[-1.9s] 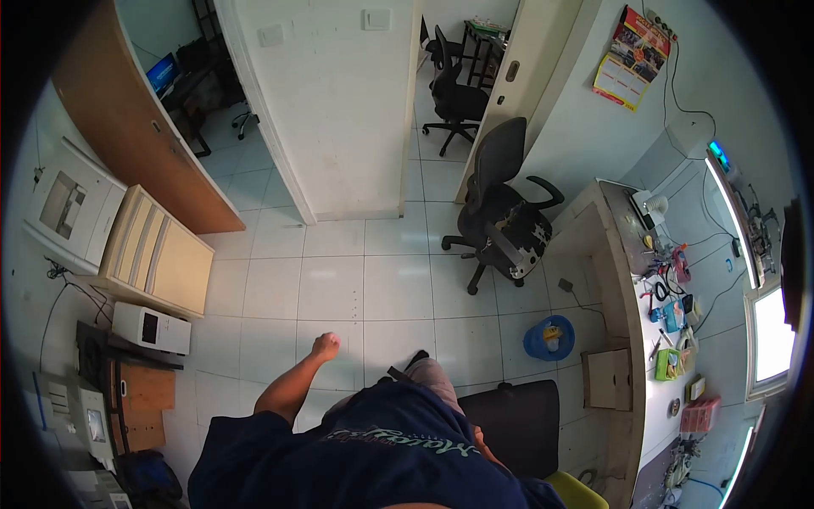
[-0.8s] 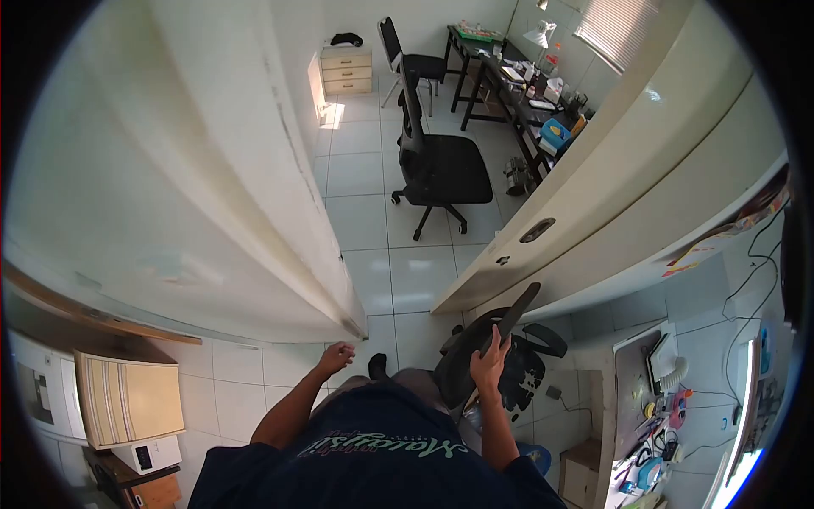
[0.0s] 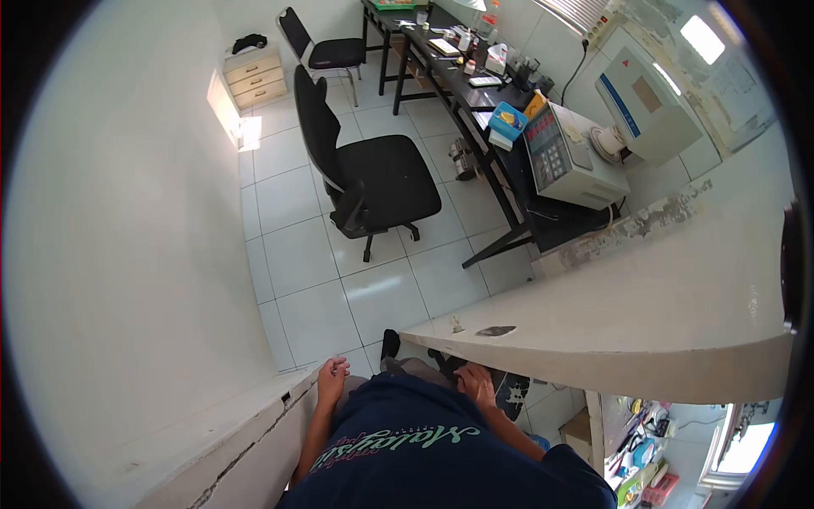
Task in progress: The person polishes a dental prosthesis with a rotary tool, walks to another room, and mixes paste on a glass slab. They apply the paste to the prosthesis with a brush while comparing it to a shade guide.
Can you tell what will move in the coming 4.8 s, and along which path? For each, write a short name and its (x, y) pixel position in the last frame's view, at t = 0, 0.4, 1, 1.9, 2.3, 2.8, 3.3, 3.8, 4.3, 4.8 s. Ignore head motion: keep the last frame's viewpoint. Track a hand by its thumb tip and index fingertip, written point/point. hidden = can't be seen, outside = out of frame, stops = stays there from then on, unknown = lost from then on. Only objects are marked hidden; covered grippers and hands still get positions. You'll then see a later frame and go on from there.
black mesh-back office chair: (369, 178) (369, 178) (369, 178) (350, 162) (342, 136) (340, 109) (340, 94) (359, 68) (357, 105) (350, 135)
left hand: (343, 361)/(345, 356) (354, 363)/(356, 357) (320, 246)/(319, 239) (307, 113)/(302, 110) (296, 92)/(295, 92) (280, 75)/(277, 79) (274, 65)/(268, 66) (322, 48)/(315, 35) (373, 93)/(373, 87) (342, 111)/(347, 103)
right hand: (461, 380)/(459, 366) (483, 390)/(497, 368) (487, 380)/(498, 362) (396, 334)/(404, 329) (431, 246)/(434, 244) (520, 94)/(526, 91) (533, 92)/(548, 84) (464, 93)/(463, 92) (397, 125)/(407, 131) (380, 128)/(392, 126)

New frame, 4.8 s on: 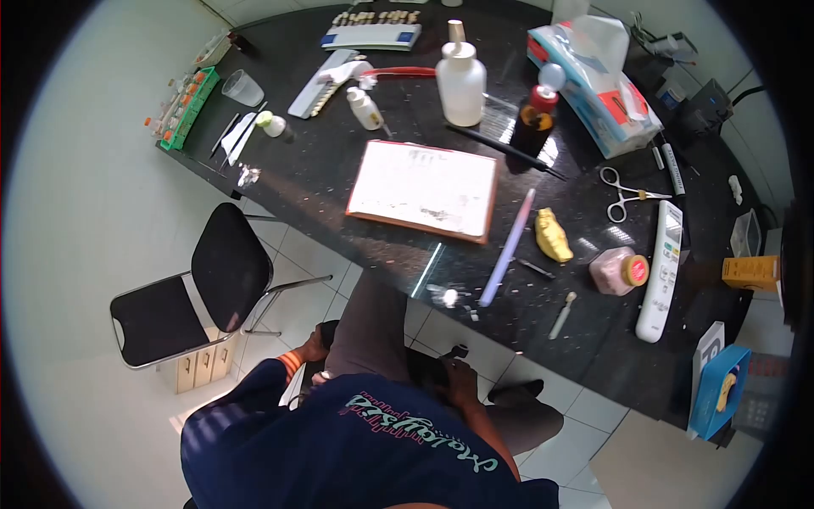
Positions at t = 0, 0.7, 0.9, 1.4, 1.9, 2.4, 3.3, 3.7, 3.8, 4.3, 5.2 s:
black mesh-back office chair: (382, 363) (295, 320) (295, 320) (295, 320) (295, 320) (295, 320) hidden hidden hidden hidden hidden
small jar with green flip lid: (271, 125) (255, 129) (244, 142) (276, 297) (267, 317) (252, 309) (259, 218) (273, 245) (274, 252) (325, 305) (250, 204)
purple-handled spatula: (507, 248) (507, 248) (507, 248) (507, 248) (509, 235) (504, 279) (261, 179) (296, 222) (305, 231) (441, 351) (253, 173)
left hand: (336, 350)/(322, 318) (272, 264)/(276, 255) (240, 241)/(239, 221) (265, 304)/(261, 253) (263, 330)/(253, 286) (249, 323)/(238, 283) (250, 224)/(247, 210) (261, 247)/(257, 229) (263, 255)/(258, 236) (308, 314)/(309, 294) (248, 207)/(244, 198)
right hand: (435, 384)/(445, 354) (244, 120)/(259, 99) (230, 148)/(238, 136) (259, 269)/(264, 267) (501, 265)/(516, 264) (483, 332)/(499, 301) (258, 186)/(250, 171) (292, 226)/(290, 208) (298, 236)/(300, 219) (433, 362)/(436, 343) (254, 181)/(247, 170)

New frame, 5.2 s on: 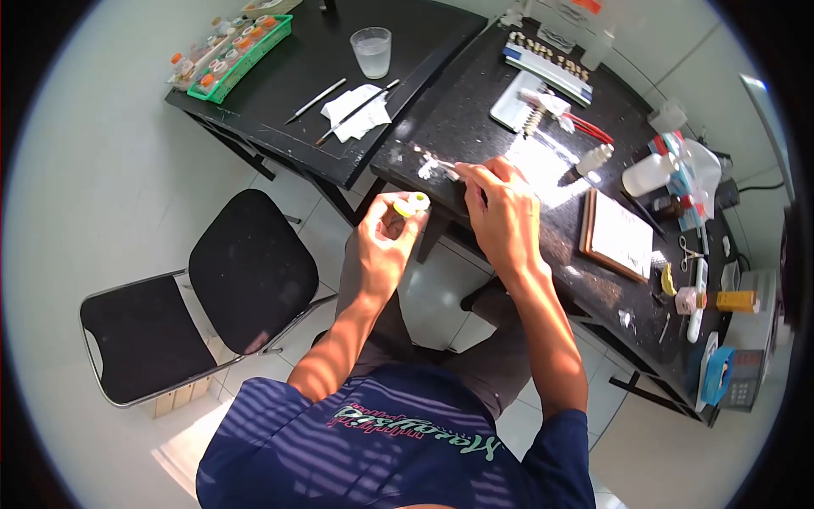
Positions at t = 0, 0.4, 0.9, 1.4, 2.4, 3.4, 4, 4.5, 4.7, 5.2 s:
small jar with green flip lid: (413, 205) (419, 204) (418, 204) (420, 208) (422, 213) (417, 208) (417, 209) (413, 206) (409, 205) (403, 257)
purple-handled spatula: (455, 169) (427, 155) (427, 143) (422, 169) (441, 185) (442, 178) (432, 176) (420, 167) (422, 178) (436, 275)
left hand: (423, 210)/(415, 195) (426, 212)/(413, 197) (426, 213)/(415, 196) (426, 217)/(414, 200) (431, 225)/(411, 203) (425, 219)/(405, 201) (424, 218)/(405, 201) (419, 217)/(404, 195) (415, 215)/(401, 196) (399, 264)/(403, 229)
right hand: (473, 183)/(462, 164) (457, 183)/(442, 158) (459, 166)/(442, 145) (460, 186)/(434, 166) (477, 220)/(454, 189) (472, 217)/(453, 183) (465, 212)/(444, 180) (457, 201)/(433, 173) (462, 209)/(437, 179) (434, 275)/(442, 256)

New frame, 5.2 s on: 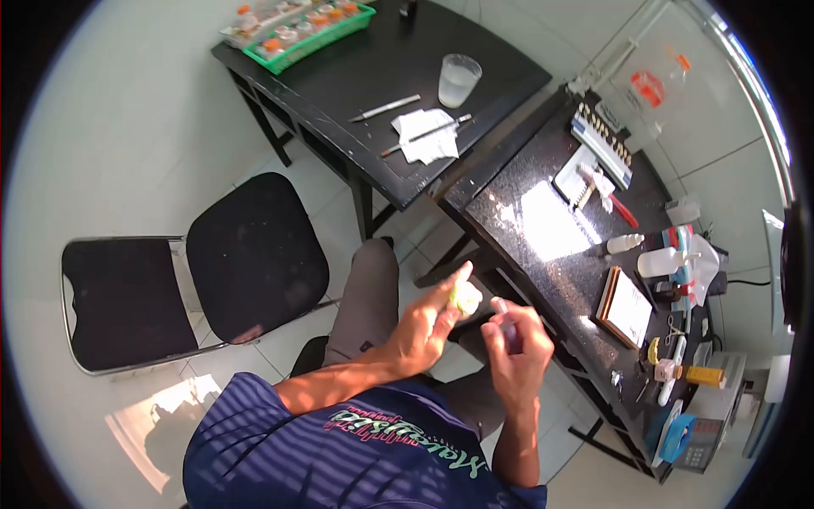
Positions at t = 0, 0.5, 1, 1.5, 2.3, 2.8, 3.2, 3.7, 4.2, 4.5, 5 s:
small jar with green flip lid: (466, 298) (372, 241) (258, 26) (323, 1) hidden hidden hidden hidden hidden hidden hidden
purple-handled spatula: (505, 324) (496, 371) hidden hidden hidden hidden hidden (498, 399) (625, 443) (644, 431) (655, 406)
left hand: (460, 303)/(470, 273) (359, 233)/(370, 220) (257, 23)/(254, 15) outside (271, 8)/outside outside (410, 62)/(442, 36) (479, 393)/(486, 383) (501, 349)/(528, 339) (502, 370)/(529, 346) (557, 402)/(578, 390)
right hand: (489, 320)/(501, 305) (495, 362)/(487, 365) (450, 334)/(443, 351) (441, 336)/(437, 346) (426, 358)/(431, 358) (434, 329)/(433, 333) (443, 328)/(436, 336) (493, 403)/(494, 394) (628, 428)/(630, 424) (652, 414)/(643, 418) (652, 395)/(649, 397)

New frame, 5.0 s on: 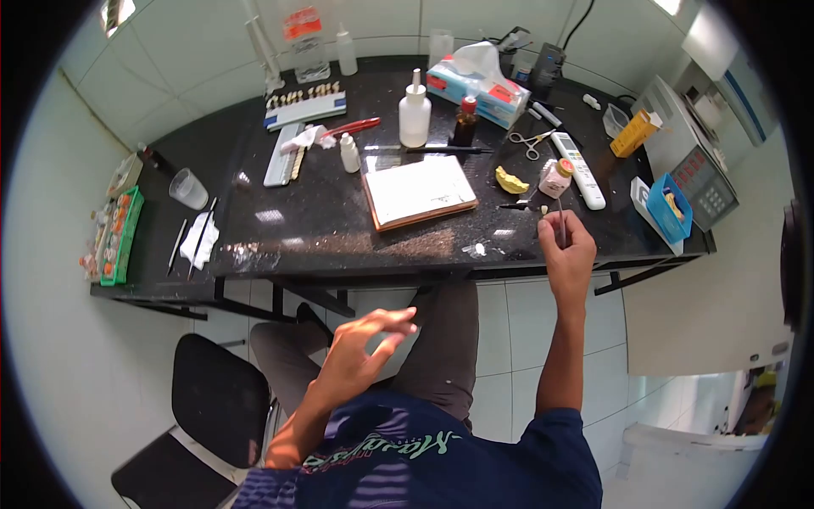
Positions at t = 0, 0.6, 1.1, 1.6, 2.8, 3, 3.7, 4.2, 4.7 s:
purple-handled spatula: (562, 224) (451, 263) (457, 281) (487, 296) (400, 199) (391, 198) (387, 222) (429, 313) (543, 266)
gray VITA shade guide: (285, 155) (285, 155) (285, 155) (294, 147) (320, 261) (327, 265) (332, 272) (253, 208) (267, 193)
single tooth shade tab: (544, 214) (421, 274) (422, 286) (453, 305) (334, 213) (329, 219) (330, 228) hidden hidden
left hand: (397, 335)/(411, 307) (407, 294)/(405, 288) (323, 208)/(324, 214) (299, 148)/(285, 139) (337, 280)/(334, 250) (343, 284)/(339, 252) (351, 289)/(344, 255) (258, 209)/(246, 194) (263, 194)/(246, 174)
right hand: (541, 220)/(544, 225) (418, 271)/(419, 270) (422, 272)/(420, 261) (456, 290)/(456, 279) (335, 209)/(342, 196) (331, 210)/(336, 199) (335, 225)/(339, 219) (393, 297)/(399, 300) (524, 250)/(526, 245)

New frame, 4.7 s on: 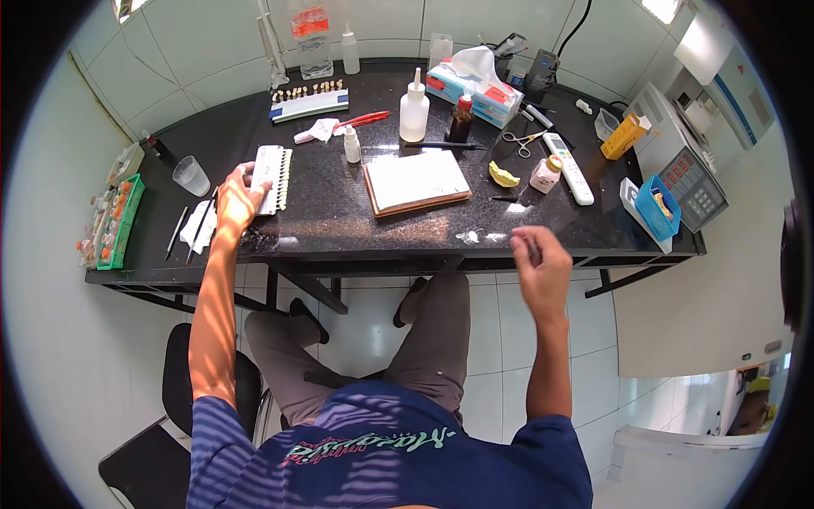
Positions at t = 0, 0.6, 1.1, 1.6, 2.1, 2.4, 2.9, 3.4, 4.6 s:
purple-handled spatula: (533, 251) (524, 201) (527, 206) (526, 207) (541, 205) (529, 208) (488, 273) (599, 184) (602, 185)
short black stick tool: (504, 199) (504, 199) (504, 199) (504, 199) (504, 199) (504, 199) (417, 280) (379, 272) hidden
blue basket of dental models: (658, 207) (658, 207) (658, 207) (658, 207) (658, 207) (658, 207) (658, 207) (658, 207) (597, 151)
left hand: (266, 180)/(251, 161) (377, 191)/(368, 149) (418, 213)/(404, 151) (416, 209)/(398, 145) (275, 262)/(271, 253) (291, 276)/(279, 254) (466, 270)/(468, 237) (417, 278)/(424, 297) (355, 311)/(369, 321)
right hand: (515, 236)/(517, 231) (519, 199)/(519, 193) (526, 204)/(524, 193) (526, 207)/(526, 196) (529, 194)/(530, 188) (524, 203)/(521, 189) (467, 275)/(467, 266) (603, 190)/(610, 181) (611, 168)/(618, 158)

